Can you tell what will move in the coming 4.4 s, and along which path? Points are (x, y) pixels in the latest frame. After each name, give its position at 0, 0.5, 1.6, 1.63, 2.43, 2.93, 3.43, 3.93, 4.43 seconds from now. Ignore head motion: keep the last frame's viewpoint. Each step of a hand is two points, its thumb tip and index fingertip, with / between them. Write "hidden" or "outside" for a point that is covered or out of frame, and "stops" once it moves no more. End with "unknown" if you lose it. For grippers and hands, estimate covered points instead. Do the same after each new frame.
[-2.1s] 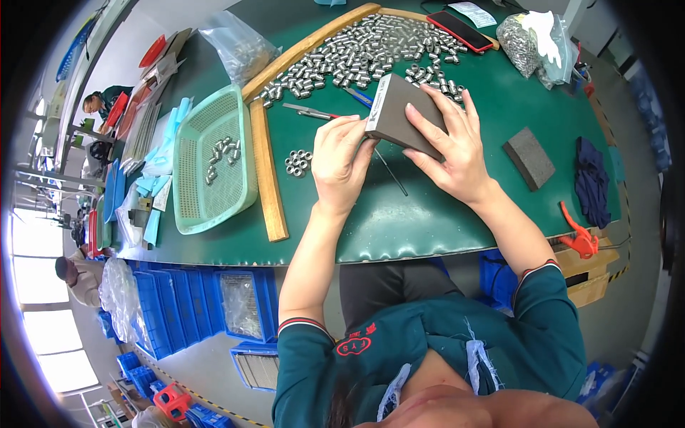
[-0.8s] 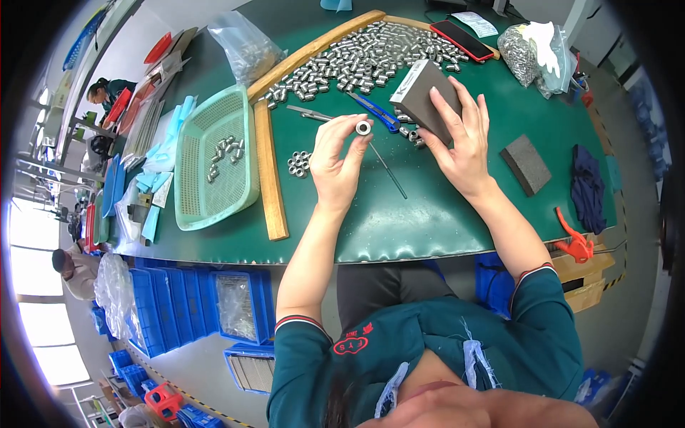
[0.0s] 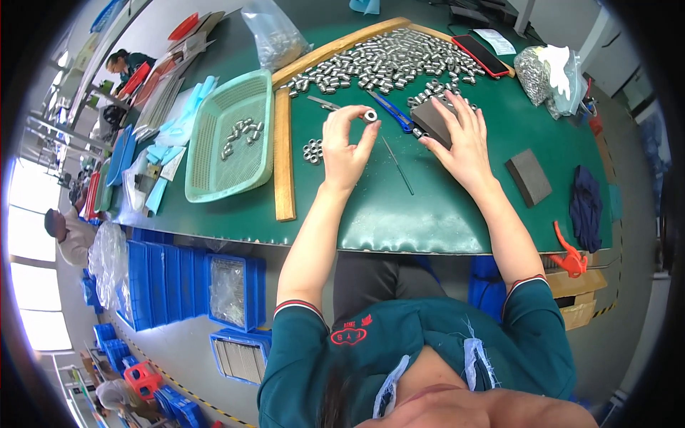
thin needle file with green handle: (398, 166) (398, 166) hidden hidden (444, 140) (467, 140) (453, 146) (463, 148) (458, 142)
small steel cylindrical sleeve: hidden hidden (366, 109) (369, 108) (390, 122) (397, 127) stops
left hand: (375, 124)/(366, 111) (235, 152)/(223, 146) (376, 112)/(375, 99) (378, 113)/(376, 100) (395, 131)/(394, 109) (398, 134)/(401, 116) (403, 144)/(405, 124) (405, 142)/(407, 122) (402, 142)/(400, 123)
right hand: (425, 139)/(434, 101) (407, 184)/(397, 154) (410, 181)/(400, 174) (412, 173)/(403, 166) (437, 143)/(438, 142) (460, 146)/(458, 142) (436, 150)/(441, 146) (450, 155)/(452, 152) (448, 145)/(451, 144)

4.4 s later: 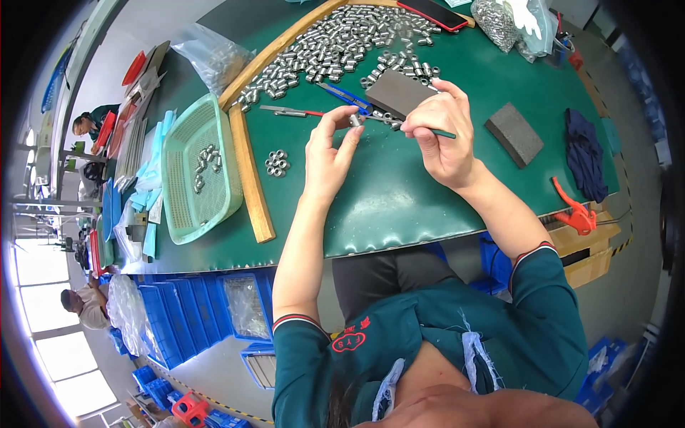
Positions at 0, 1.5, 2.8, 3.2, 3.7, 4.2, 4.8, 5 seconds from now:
thin needle file with green handle: (409, 125) (402, 129) (405, 135) (392, 140) (401, 150) (405, 156) (411, 131) (396, 139)
small steel cylindrical sleeve: (355, 120) (358, 125) (346, 119) (349, 124) (350, 128) (349, 130) (335, 120) (326, 118)
left hand: (362, 130)/(355, 111) (370, 135)/(362, 113) (350, 126)/(344, 108) (354, 132)/(350, 114) (355, 133)/(349, 118) (360, 134)/(348, 119) (346, 123)/(333, 114) (342, 121)/(327, 112)
right hand: (406, 126)/(409, 124) (391, 138)/(396, 129) (404, 140)/(404, 132) (382, 151)/(387, 142) (389, 166)/(398, 154) (396, 177)/(401, 161) (411, 145)/(411, 139) (377, 151)/(380, 141)

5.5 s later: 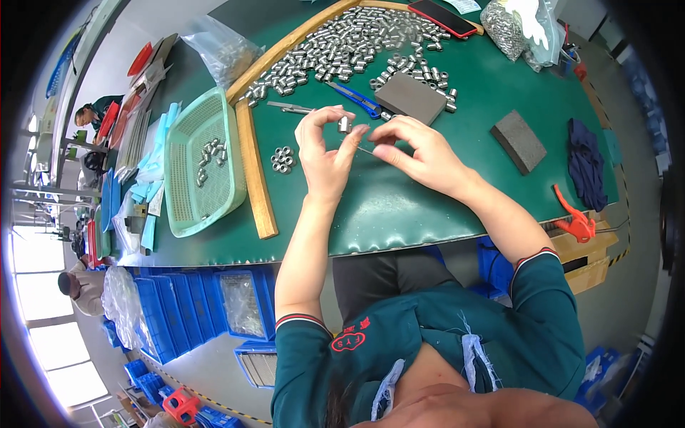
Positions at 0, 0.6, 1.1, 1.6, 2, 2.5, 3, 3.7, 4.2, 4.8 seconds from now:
gray-brown sanding sponge with white label: (410, 98) (410, 98) (410, 98) (410, 98) (406, 86) (368, 133) (390, 94) (392, 95) (367, 130) (395, 94)
small steel cylindrical sleeve: (345, 125) (376, 137) (374, 131) (367, 124) (363, 121) (356, 120) (349, 119) (347, 116) (345, 113) (341, 111)
left hand: (364, 128)/(340, 116) (381, 141)/(370, 128) (376, 141)/(366, 121) (376, 133)/(360, 118) (367, 128)/(353, 115) (350, 130)/(341, 115) (352, 124)/(339, 109) (350, 123)/(338, 108) (348, 126)/(340, 111) (350, 118)/(336, 97)
right hand: (378, 160)/(374, 145) (380, 142)/(369, 139) (381, 140)/(373, 132) (395, 122)/(406, 83) (404, 117)/(408, 76) (381, 165)/(368, 121) (394, 131)/(395, 85) (393, 130)/(391, 87) (377, 165)/(366, 119) (397, 126)/(402, 74)

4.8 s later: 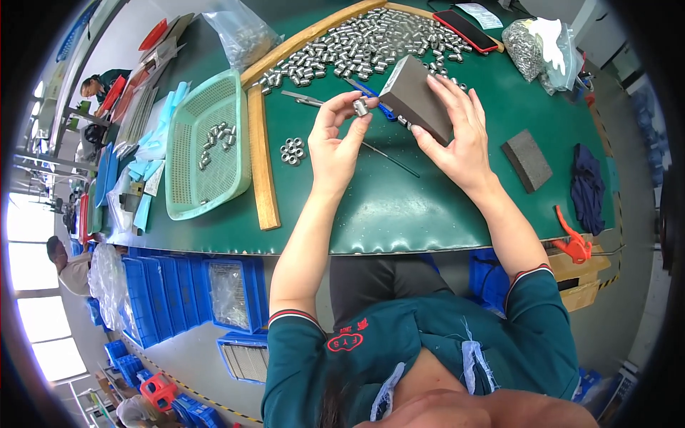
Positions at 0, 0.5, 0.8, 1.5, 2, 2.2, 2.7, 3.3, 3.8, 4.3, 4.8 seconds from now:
gray-brown sanding sponge with white label: (418, 98) (420, 95) (415, 97) (416, 97) (391, 125) (416, 100) (388, 127) (423, 100) (427, 108) stops
small steel cylindrical sleeve: (361, 108) (360, 108) (364, 110) (365, 111) (365, 113) (365, 113) (365, 112) (365, 112) (395, 129) (399, 132) (385, 119)
left hand: (369, 117)/(357, 94) (368, 116)/(356, 96) (370, 117)/(360, 97) (371, 119)/(360, 100) (366, 124)/(362, 109) (367, 121)/(362, 105) (367, 123)/(359, 109) (368, 120)/(358, 104) (391, 138)/(389, 117) (395, 141)/(393, 119) (389, 131)/(383, 108)
right hand: (414, 130)/(427, 80) (416, 128)/(432, 79) (409, 136)/(421, 87) (411, 131)/(425, 84) (399, 155)/(395, 108) (413, 133)/(415, 89) (395, 162)/(390, 114) (423, 124)/(427, 83) (402, 135)/(390, 129) (410, 123)/(390, 130) (419, 124)/(433, 87)

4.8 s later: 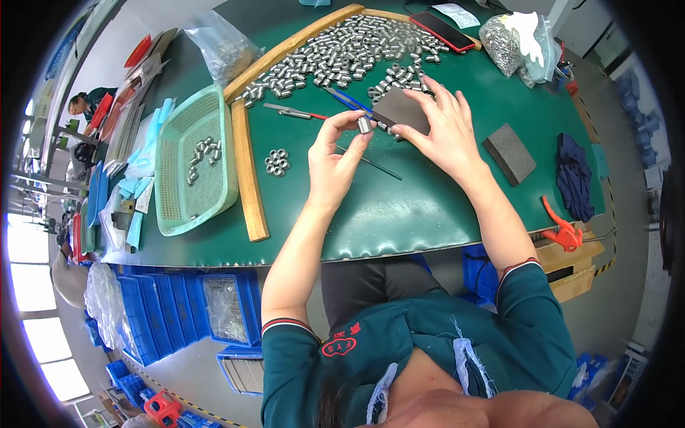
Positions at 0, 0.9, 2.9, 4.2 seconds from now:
gray-brown sanding sponge with white label: (405, 111) (383, 102) (406, 108) (406, 108)
small steel cylindrical sleeve: (365, 125) hidden (384, 141) (379, 137)
left hand: (370, 137)/(362, 114) (357, 125)/(355, 113) (381, 151)/(379, 128) (380, 147)/(377, 127)
right hand: (399, 128)/(411, 90) (386, 141)/(381, 101) (391, 126)/(367, 136) (391, 131)/(373, 140)

